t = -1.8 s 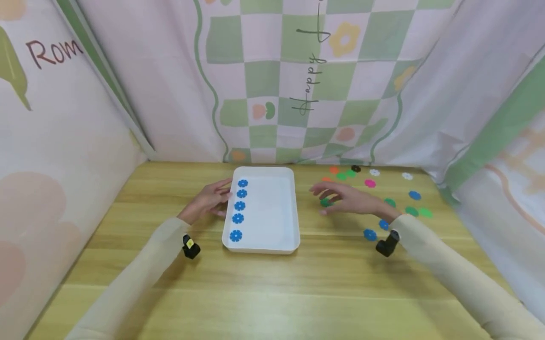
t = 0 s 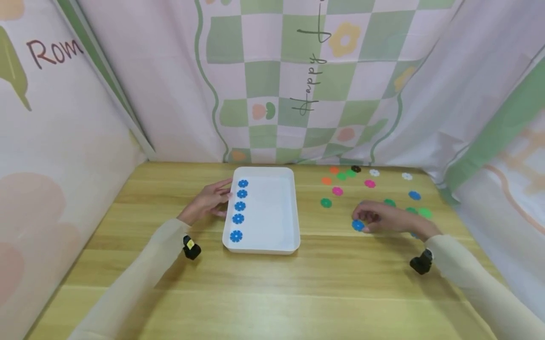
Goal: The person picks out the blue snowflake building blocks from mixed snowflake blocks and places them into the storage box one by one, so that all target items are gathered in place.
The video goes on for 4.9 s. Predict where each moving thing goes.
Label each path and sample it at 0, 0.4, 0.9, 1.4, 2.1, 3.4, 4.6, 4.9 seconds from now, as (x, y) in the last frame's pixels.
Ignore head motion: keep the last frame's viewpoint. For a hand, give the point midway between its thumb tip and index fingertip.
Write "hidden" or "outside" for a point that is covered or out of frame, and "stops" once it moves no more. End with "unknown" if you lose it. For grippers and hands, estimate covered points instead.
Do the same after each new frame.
blue snowflake block: (359, 225) (358, 224) (349, 213) (322, 195) (269, 178) (256, 184) stops
right hand: (369, 225) (368, 226) (359, 213) (333, 193) (283, 177) (271, 180) (317, 168) (330, 171)

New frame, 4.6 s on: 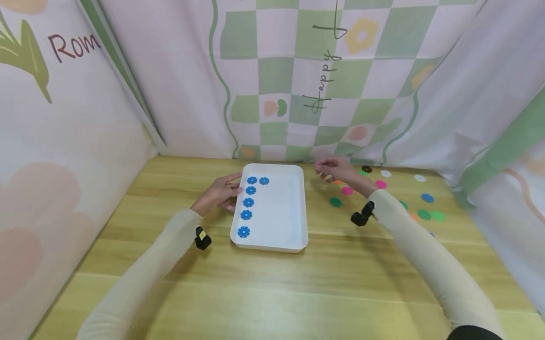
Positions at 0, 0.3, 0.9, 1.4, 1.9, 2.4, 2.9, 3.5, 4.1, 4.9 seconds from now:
blue snowflake block: (376, 206) (376, 206) (376, 206) (376, 206) (376, 206) (375, 204) (375, 201) (343, 183) (291, 183) (269, 191)
right hand: (328, 167) (341, 170) (376, 183) (386, 195) (386, 204) (386, 204) (384, 200) (356, 181) (306, 181) (283, 188)

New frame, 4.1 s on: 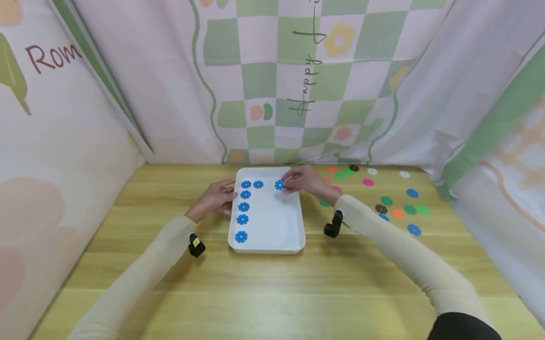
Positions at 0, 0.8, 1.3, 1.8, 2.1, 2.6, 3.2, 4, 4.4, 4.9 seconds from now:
blue snowflake block: (279, 185) (258, 194) stops
right hand: (294, 183) (272, 191) (273, 191) (279, 182) (290, 174) (322, 171) (360, 178) (410, 179) (421, 189) (422, 194)

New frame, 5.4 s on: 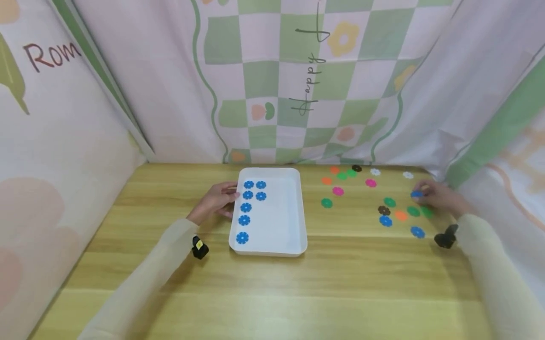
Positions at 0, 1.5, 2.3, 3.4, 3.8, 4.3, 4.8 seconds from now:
blue snowflake block: (416, 194) (291, 197) (263, 209) stops
right hand: (426, 196) (302, 196) (274, 207) (303, 187) (324, 185) (358, 188) (378, 202)

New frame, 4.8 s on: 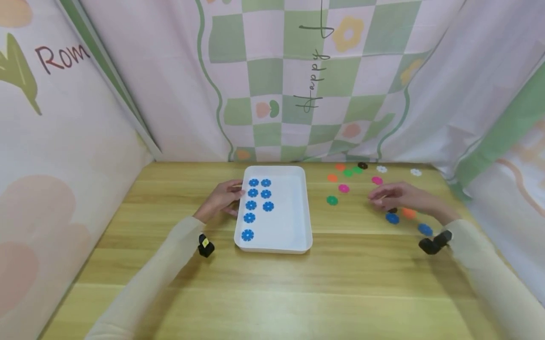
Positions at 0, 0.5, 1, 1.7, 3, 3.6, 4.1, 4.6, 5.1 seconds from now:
blue snowflake block: (393, 218) (393, 218) (392, 217) (388, 215) (318, 198) (274, 213) (263, 220) stops
right hand: (385, 200) (398, 204) (398, 213) (399, 216) (329, 195) (287, 210) (277, 216) (278, 216) (301, 196)

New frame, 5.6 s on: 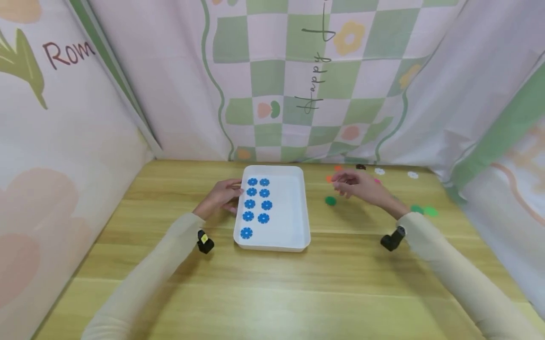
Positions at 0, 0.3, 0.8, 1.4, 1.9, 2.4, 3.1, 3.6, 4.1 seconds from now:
blue snowflake block: (420, 230) (420, 230) (420, 230) (418, 230) (409, 225) (382, 218) (306, 205) (275, 228) (266, 232)
right hand: (345, 183) (377, 183) (420, 212) (424, 226) (421, 226) (393, 213) (318, 204) (286, 228) (278, 232)

